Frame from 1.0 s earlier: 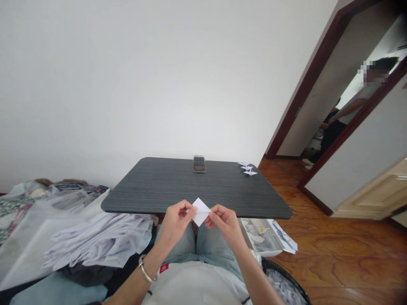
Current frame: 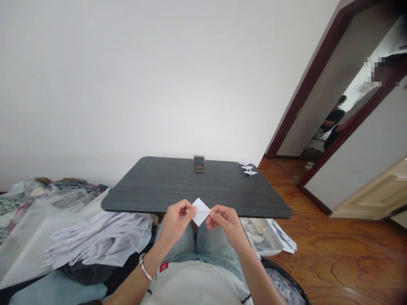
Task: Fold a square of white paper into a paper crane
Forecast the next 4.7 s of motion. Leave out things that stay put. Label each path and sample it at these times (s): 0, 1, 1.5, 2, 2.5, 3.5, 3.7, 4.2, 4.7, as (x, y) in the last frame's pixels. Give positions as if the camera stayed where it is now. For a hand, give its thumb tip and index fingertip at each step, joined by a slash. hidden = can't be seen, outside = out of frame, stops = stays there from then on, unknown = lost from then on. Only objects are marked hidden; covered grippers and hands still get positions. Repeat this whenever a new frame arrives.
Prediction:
folded white paper square: (200, 212) (200, 211) (202, 213) (202, 214) (202, 216) (202, 215) (203, 218) stops
left hand: (198, 207)/(193, 216) (199, 206)/(194, 213) (202, 209)/(196, 209) (204, 209)/(204, 204) (203, 207)/(203, 204) (202, 207)/(199, 208) (204, 208)/(201, 210) (203, 213)/(204, 213) (201, 213)/(203, 217)

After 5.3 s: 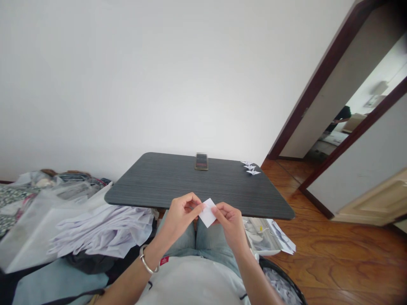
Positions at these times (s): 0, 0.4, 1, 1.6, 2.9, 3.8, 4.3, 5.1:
left hand: (206, 206)/(202, 209) (208, 204)/(202, 201) (208, 204)/(203, 213) (210, 205)/(204, 214) (210, 206)/(203, 214) (209, 206)/(202, 214) (211, 211)/(205, 217) (201, 206)/(199, 213)
right hand: (212, 207)/(209, 214) (211, 208)/(208, 215) (213, 209)/(213, 220) (213, 210)/(212, 221) (217, 209)/(215, 219) (216, 210)/(211, 216) (212, 211)/(212, 221) (214, 210)/(214, 218)

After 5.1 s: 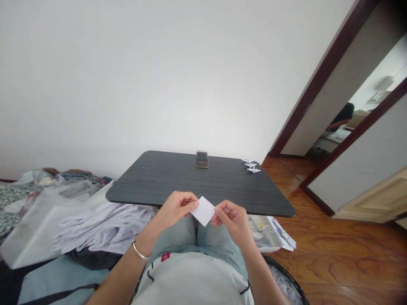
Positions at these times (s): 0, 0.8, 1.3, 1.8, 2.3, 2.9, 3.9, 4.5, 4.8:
folded white paper square: (203, 211) (205, 211) (203, 210) (203, 210) (210, 203) (208, 201) (203, 198) stops
left hand: (201, 203)/(199, 211) (204, 204)/(198, 212) (205, 201)/(198, 213) (205, 200)/(199, 213) (206, 210)/(205, 194) (205, 206)/(206, 210) (202, 199)/(197, 206) (202, 198)/(196, 204) (202, 200)/(199, 206)
right hand: (214, 207)/(214, 215) (214, 208)/(214, 219) (216, 207)/(211, 212) (208, 220)/(206, 216) (214, 211)/(214, 210) (212, 211)/(212, 213) (212, 205)/(212, 208) (211, 207)/(208, 214) (209, 205)/(208, 214)

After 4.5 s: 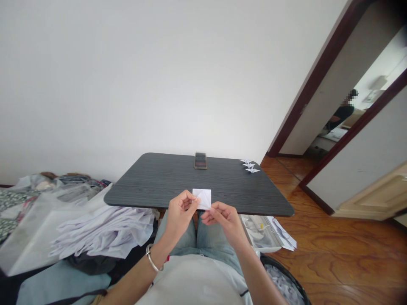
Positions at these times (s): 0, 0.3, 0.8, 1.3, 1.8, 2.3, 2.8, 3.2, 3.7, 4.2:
left hand: (200, 199)/(195, 205) (201, 201)/(198, 207) (203, 203)/(197, 206) (205, 204)/(198, 205) (205, 205)/(196, 202) (204, 204)/(195, 202) (204, 203)/(194, 201) (205, 204)/(197, 195) (204, 202)/(199, 202) (206, 205)/(200, 204)

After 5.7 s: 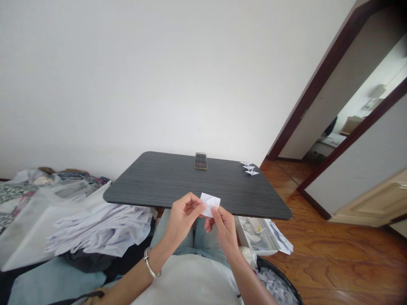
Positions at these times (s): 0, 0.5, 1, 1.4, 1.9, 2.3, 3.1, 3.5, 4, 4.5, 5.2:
folded white paper square: (210, 205) (209, 204) (209, 206) (209, 206) (207, 208) (207, 208) (203, 205) (203, 204) (201, 204) (201, 204) (203, 208)
left hand: (207, 204)/(202, 209) (205, 204)/(201, 211) (204, 204)/(198, 207) (206, 208)/(200, 199) (207, 212)/(201, 202) (204, 209)/(200, 202) (203, 206)/(196, 198) (204, 208)/(197, 198) (206, 206)/(200, 199) (200, 201)/(200, 196) (207, 209)/(206, 199)
right hand: (213, 205)/(207, 222) (209, 208)/(205, 221) (210, 208)/(206, 223) (210, 207)/(208, 222) (209, 209)/(207, 223) (209, 209)/(205, 222) (210, 211)/(210, 225) (209, 209)/(210, 221) (206, 211)/(205, 222) (204, 211)/(203, 221) (210, 208)/(213, 222)

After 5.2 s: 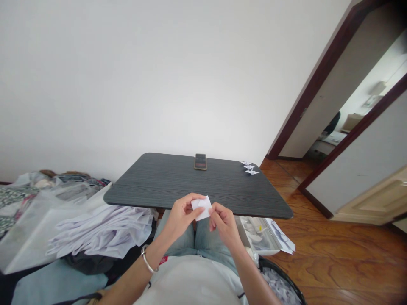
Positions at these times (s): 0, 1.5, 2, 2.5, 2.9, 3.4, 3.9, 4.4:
folded white paper square: (202, 208) (206, 206) (208, 205) (209, 207) (204, 212) (203, 211) (204, 206) (209, 200)
left hand: (206, 209)/(205, 199) (202, 204)/(198, 204) (205, 206)/(201, 205) (205, 207)/(204, 203) (205, 204)/(202, 198) (204, 202)/(199, 195) (200, 200)/(198, 198) (204, 208)/(202, 208)
right hand: (209, 208)/(212, 221) (205, 210)/(206, 218) (208, 208)/(210, 218) (210, 207)/(211, 218) (204, 212)/(211, 223) (203, 212)/(207, 223) (209, 207)/(209, 211) (212, 209)/(213, 209)

